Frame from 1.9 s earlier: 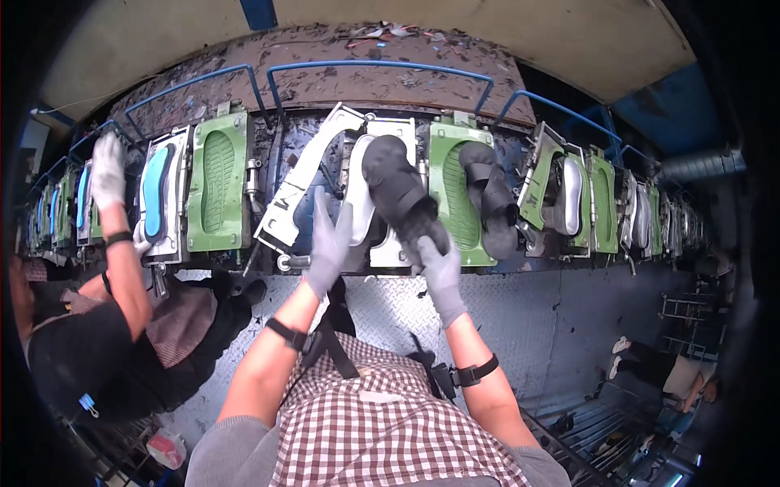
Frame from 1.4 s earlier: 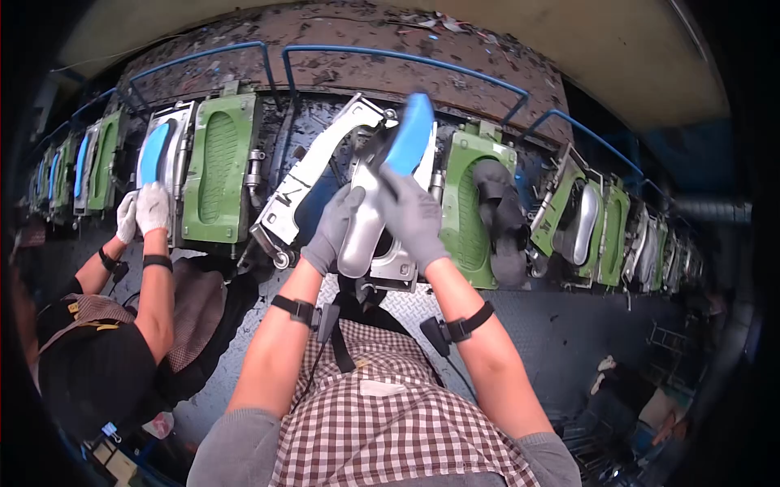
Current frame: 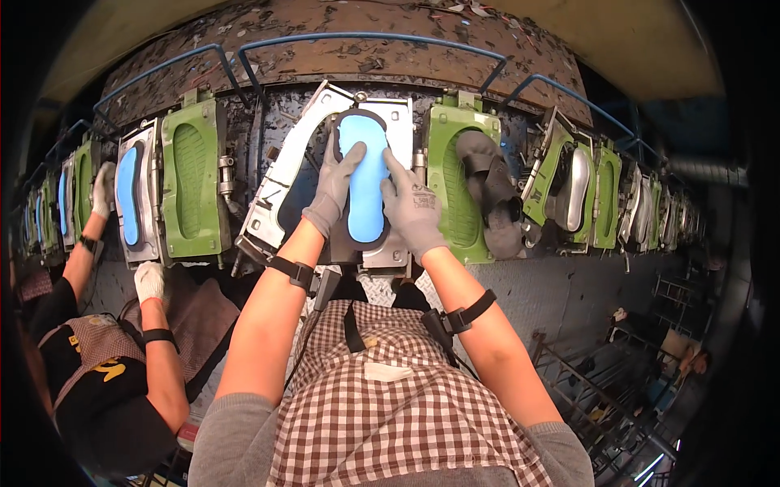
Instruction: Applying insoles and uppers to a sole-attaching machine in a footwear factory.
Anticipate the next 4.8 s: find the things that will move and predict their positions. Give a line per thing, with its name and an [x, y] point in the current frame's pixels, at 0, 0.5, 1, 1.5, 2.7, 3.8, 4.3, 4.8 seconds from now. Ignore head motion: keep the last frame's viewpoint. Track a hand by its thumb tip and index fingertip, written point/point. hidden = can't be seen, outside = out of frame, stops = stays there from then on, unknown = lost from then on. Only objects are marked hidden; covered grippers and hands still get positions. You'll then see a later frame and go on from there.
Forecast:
black sandal upper with blue insole: [363, 179] [367, 179] [405, 168] [405, 168] [405, 168] hidden hidden hidden
black sandal upper with blue insole: [491, 192] [491, 192] [519, 191] [613, 189] [556, 197] hidden hidden hidden
wheeled metal rack: [585, 384] [585, 384] [585, 384] [585, 384] [585, 384] [585, 384] [649, 379] [639, 375]
left hand: [364, 145]/[349, 125] [350, 161]/[323, 141] [517, 202]/[509, 171] [567, 182]/[557, 176] [564, 184]/[547, 172] [652, 253]/[658, 241] [644, 334]/[647, 330] [608, 350]/[612, 346]
right hand: [388, 183]/[393, 162] [393, 282]/[383, 253] [541, 227]/[549, 214] [622, 212]/[619, 202] [567, 206]/[566, 192] [649, 311]/[651, 310] [660, 393]/[661, 395] [656, 400]/[659, 400]

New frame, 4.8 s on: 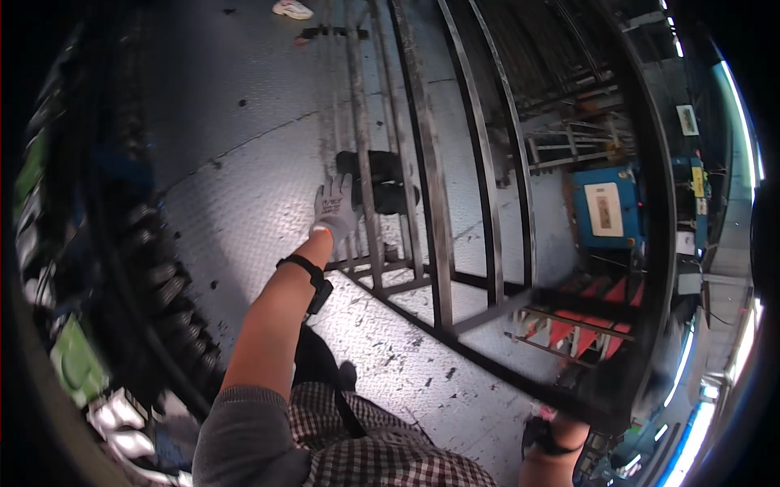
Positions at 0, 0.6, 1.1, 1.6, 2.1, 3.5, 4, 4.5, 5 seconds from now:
black sandal upper with blue insole: [385, 197] [344, 234] [320, 307] [289, 424] outside outside outside outside outside
black sandal upper with blue insole: [373, 166] hidden hidden [282, 318] [147, 406] outside outside outside outside
wheeled metal rack: [457, 207] [569, 190] [616, 182] hidden hidden hidden hidden hidden hidden
left hand: [369, 208]/[354, 178] [462, 231]/[462, 215] [415, 310]/[398, 287] [314, 415]/[302, 407] outside outside outside outside outside
right hand: [624, 348]/[639, 360] [639, 335]/[634, 335] [496, 316]/[531, 301] [356, 414]/[350, 395] [187, 461]/[161, 447] outside outside outside outside

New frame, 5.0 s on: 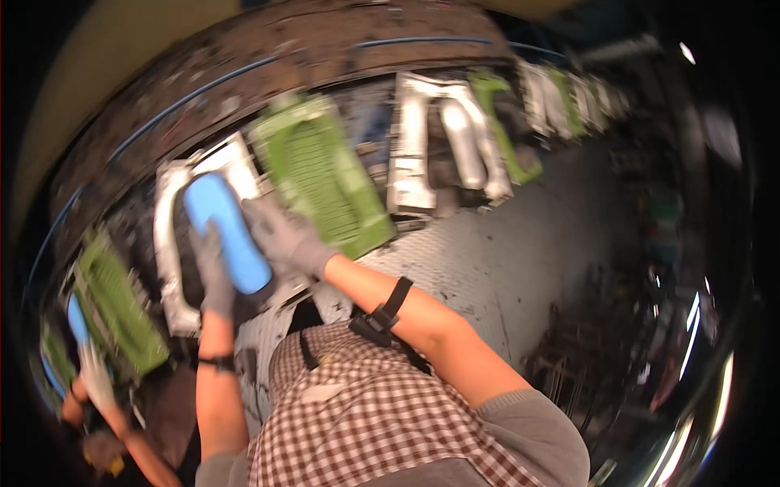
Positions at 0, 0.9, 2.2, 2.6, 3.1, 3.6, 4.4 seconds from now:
black sandal upper with blue insole: [228, 234] [246, 225] [246, 225] [246, 225] [246, 225] hidden hidden
black sandal upper with blue insole: [521, 130] [534, 125] [465, 160] [482, 166] [474, 142] [547, 152] hidden
left hand: [214, 224]/[207, 215] [463, 148]/[453, 144] [471, 219]/[463, 212] [457, 174]/[441, 169] [453, 131]/[431, 120] [548, 149]/[546, 126] [579, 211]/[572, 206]
right hand: [260, 231]/[256, 206] [529, 135]/[532, 126] [466, 203]/[457, 196] [473, 168]/[468, 147] [466, 147]/[460, 127] [534, 165]/[523, 152] [534, 323]/[529, 322]

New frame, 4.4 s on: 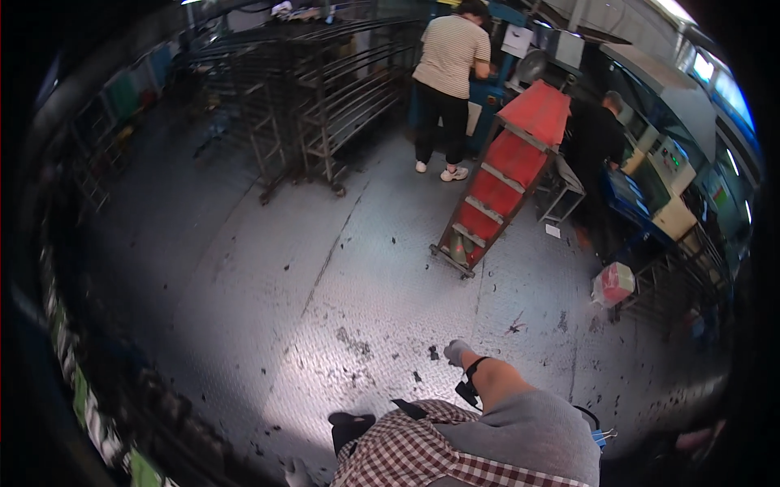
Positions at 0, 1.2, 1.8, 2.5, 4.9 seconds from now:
left hand: [296, 462]/[293, 459] [168, 277]/[170, 278] [145, 209]/[148, 213] [138, 175]/[140, 179] [231, 56]/[233, 53]
right hand: [442, 349]/[444, 354] [259, 202]/[259, 205] [187, 115]/[191, 113] [198, 74]/[205, 75] [230, 225]/[231, 232]

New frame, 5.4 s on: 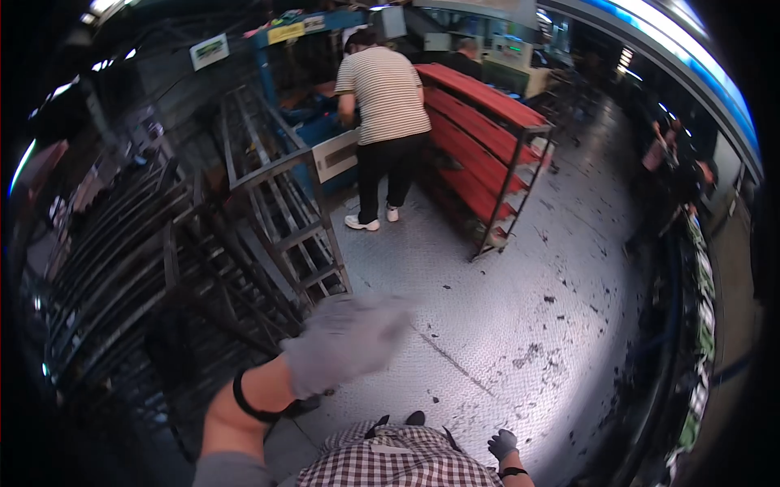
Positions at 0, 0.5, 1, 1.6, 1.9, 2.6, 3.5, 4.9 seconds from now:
black sandal upper with blue insole: hidden hidden hidden [373, 198] [374, 198] [380, 233] [645, 339] hidden
black sandal upper with blue insole: hidden hidden hidden [360, 177] [360, 177] [371, 218] [649, 373] [668, 234]
left hand: [397, 329]/[412, 297] [451, 149]/[454, 128] [284, 153]/[281, 154] [279, 156]/[278, 154] [268, 166]/[263, 165] [285, 184]/[260, 175] [650, 335]/[653, 339] [676, 225]/[671, 226]
right hand: [492, 428]/[488, 428] [514, 379]/[512, 382] [510, 310]/[508, 313] [371, 193]/[365, 175] [370, 191]/[366, 175] [386, 221]/[384, 219] [642, 384]/[634, 385] [656, 210]/[652, 214]

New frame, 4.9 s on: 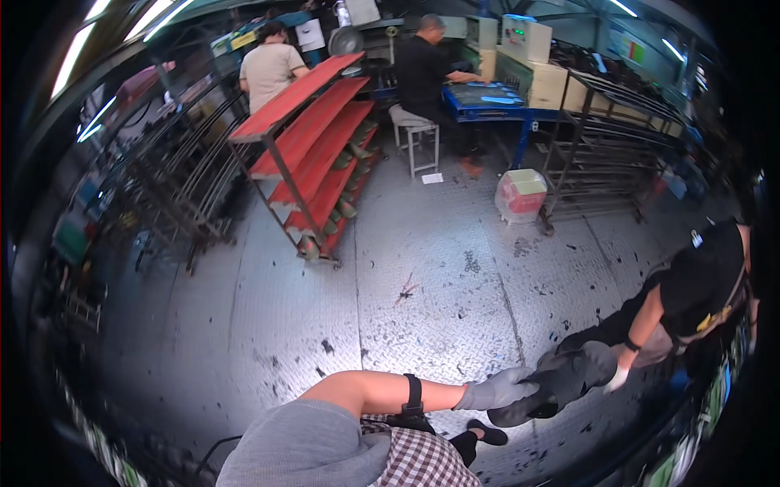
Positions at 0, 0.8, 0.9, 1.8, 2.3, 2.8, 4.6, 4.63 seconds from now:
black sandal upper with blue insole: [548, 390] outside outside hidden outside outside outside outside
left hand: [539, 388]/[541, 381] [684, 447]/[681, 447] [682, 459]/[686, 454] outside outside outside outside outside
right hand: [556, 328]/[549, 328] outside outside unknown

